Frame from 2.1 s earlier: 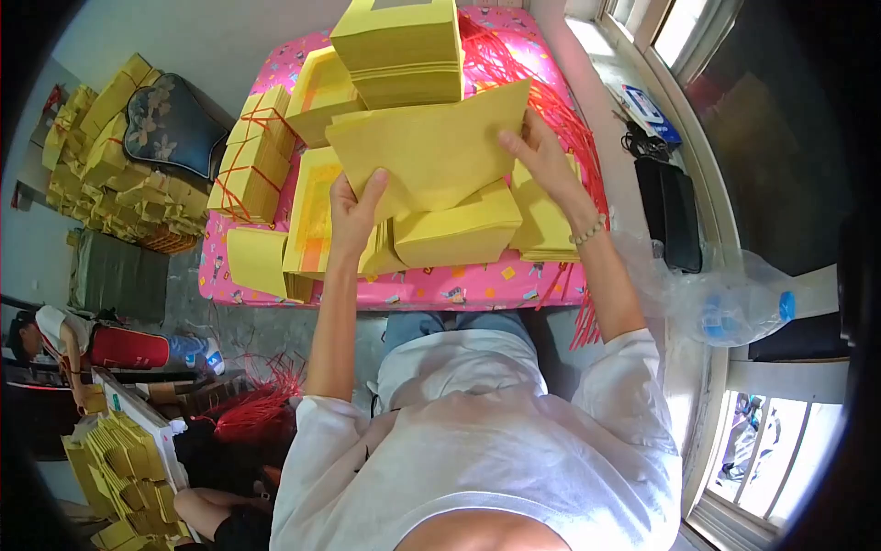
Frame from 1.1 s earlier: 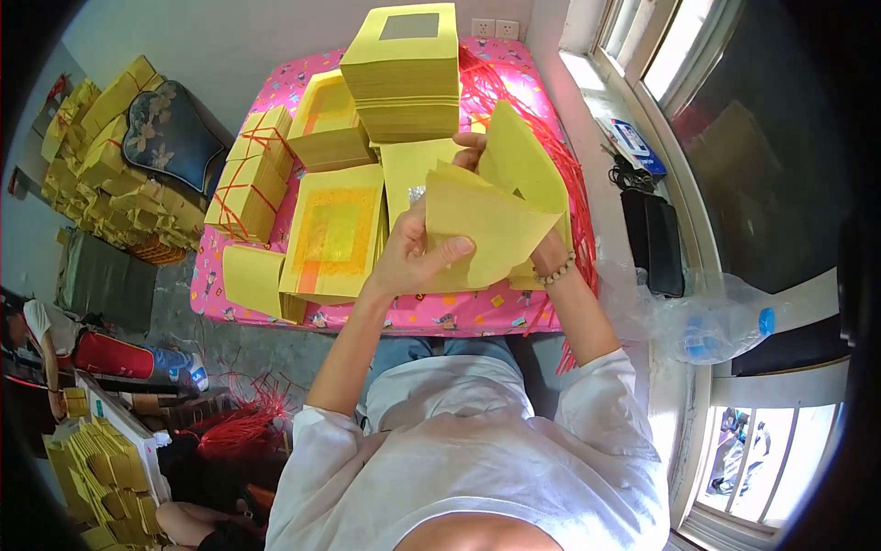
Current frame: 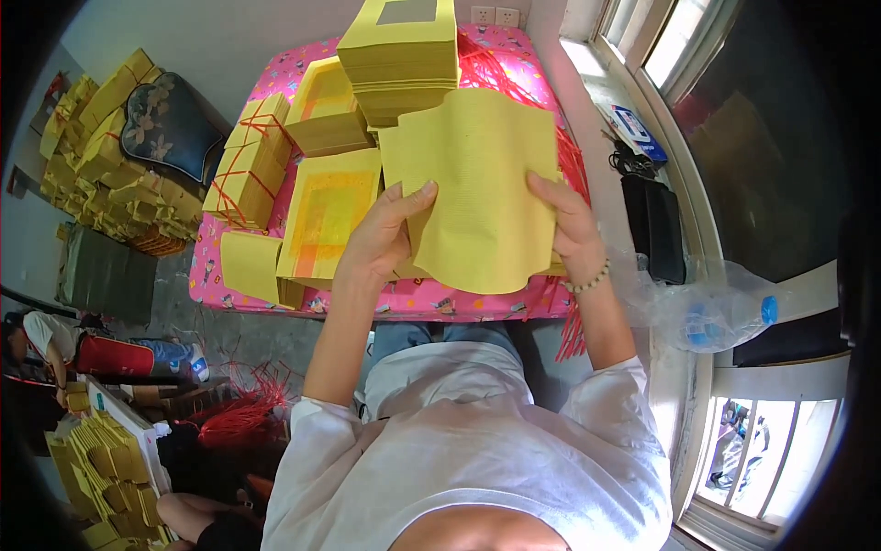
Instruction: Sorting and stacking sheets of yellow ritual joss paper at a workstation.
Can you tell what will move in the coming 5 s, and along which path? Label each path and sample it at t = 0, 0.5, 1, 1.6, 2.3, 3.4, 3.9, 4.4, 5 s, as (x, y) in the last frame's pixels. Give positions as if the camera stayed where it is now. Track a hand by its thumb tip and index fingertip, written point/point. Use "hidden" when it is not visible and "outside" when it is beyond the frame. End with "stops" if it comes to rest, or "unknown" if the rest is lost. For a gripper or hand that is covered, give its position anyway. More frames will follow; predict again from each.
folded sheaf of plain yellow joss paper: (479, 190) (472, 187) (449, 159) (447, 175) (458, 162) (445, 148) (451, 153) (445, 151) (446, 164)
left hand: (431, 181)/(445, 170) (443, 179)/(460, 165) (428, 160)/(445, 152) (433, 173)/(437, 158) (444, 177)/(432, 149) (433, 147)/(425, 127) (433, 153)/(423, 133) (430, 147)/(420, 125) (435, 140)/(429, 118)
right hand: (538, 177)/(502, 162) (476, 174)/(461, 161) (505, 172)/(499, 147) (508, 198)/(504, 150) (493, 187)/(505, 127) (459, 154)/(462, 123) (460, 152)/(459, 129) (463, 140)/(458, 122) (478, 103)/(463, 112)

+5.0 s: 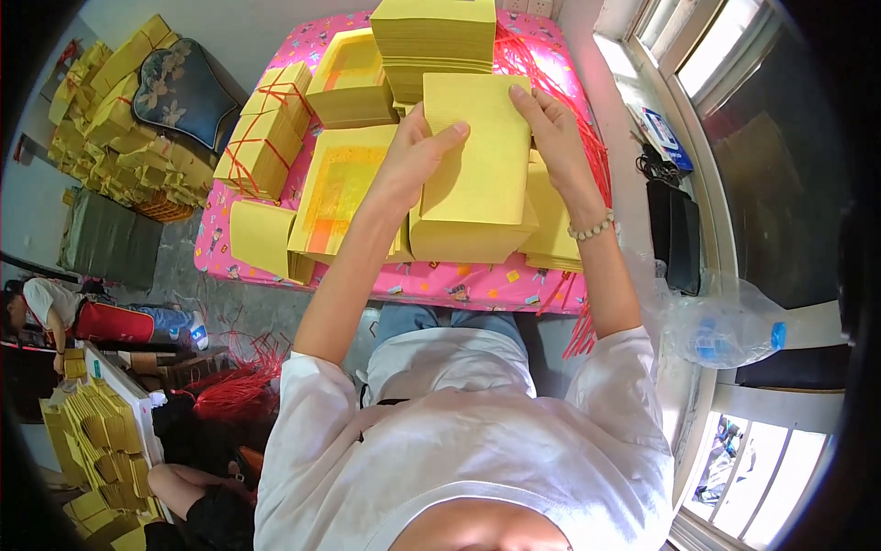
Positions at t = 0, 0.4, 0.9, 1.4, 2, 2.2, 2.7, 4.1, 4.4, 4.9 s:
folded sheaf of plain yellow joss paper: (476, 149) (476, 172) (471, 177) (482, 165) (534, 146) (570, 154) (581, 190) (560, 215) stops
left hand: (467, 124)/(462, 100) (467, 146)/(464, 120) (462, 150)/(458, 118) (473, 135)/(470, 111) (524, 121)/(516, 100) (566, 129)/(556, 106) (588, 245)/(593, 194) (560, 260)/(553, 221) stops
right hand: (515, 90)/(498, 97) (519, 105)/(507, 120) (505, 155)/(495, 173) (513, 169)/(505, 191) (571, 194)/(561, 205) (600, 205)/(590, 206) (593, 218)/(588, 216) (581, 225)/(585, 211) (588, 224)/(586, 211) (588, 216)/(586, 203)

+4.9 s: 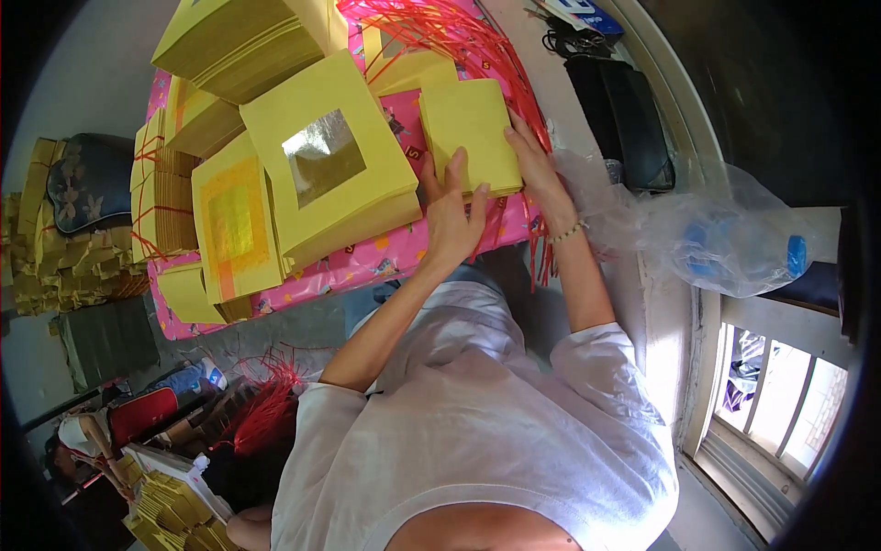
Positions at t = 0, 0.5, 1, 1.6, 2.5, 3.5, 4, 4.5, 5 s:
left hand: (483, 190)/(458, 148) (480, 185)/(429, 136) (486, 184)/(419, 140) (492, 191)/(424, 141) (488, 193)/(470, 147) (489, 186)/(470, 146) (452, 256)/(453, 223) (348, 219)/(328, 188) (323, 207)/(319, 201)
right hand: (509, 124)/(505, 108) (492, 110)/(489, 91) (501, 114)/(495, 98) (500, 125)/(494, 105) (485, 124)/(489, 84) (475, 117)/(479, 80) (472, 109)/(469, 70) (431, 185)/(412, 155) (420, 153)/(405, 130)

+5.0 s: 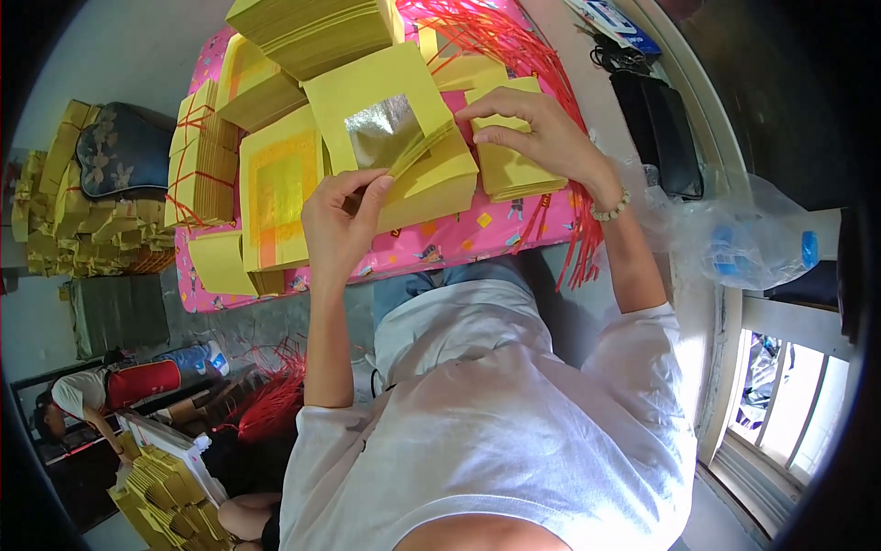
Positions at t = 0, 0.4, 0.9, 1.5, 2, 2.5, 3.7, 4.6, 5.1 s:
left hand: (384, 181)/(379, 176) (382, 182)/(379, 177) (380, 184)/(376, 184) (378, 184)/(376, 186) (375, 184)/(372, 188) (370, 191)/(369, 194) (359, 196)/(360, 200) (362, 199)/(361, 202) unknown
right hand: (483, 141)/(469, 118) (473, 142)/(468, 131) (478, 152)/(474, 143) (481, 144)/(477, 134) (483, 141)/(471, 132) (474, 148)/(466, 117) (386, 265)/(397, 201) (410, 222)/(454, 150) (410, 220)/(446, 148)

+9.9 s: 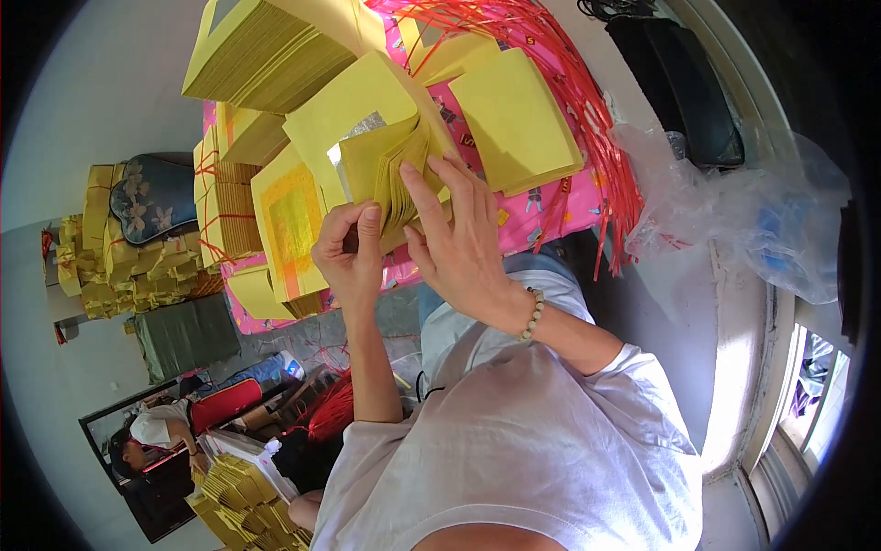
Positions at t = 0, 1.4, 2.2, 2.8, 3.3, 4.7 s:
left hand: (373, 208)/(373, 208) (388, 243)/(405, 227) (390, 159)/(401, 166) (395, 163)/(407, 168) (402, 164)/(413, 169) (404, 163)/(414, 174)
right hand: (420, 226)/(413, 166) (400, 173)/(424, 121) (416, 202)/(408, 157) (434, 185)/(431, 154) (436, 197)/(441, 152) unknown

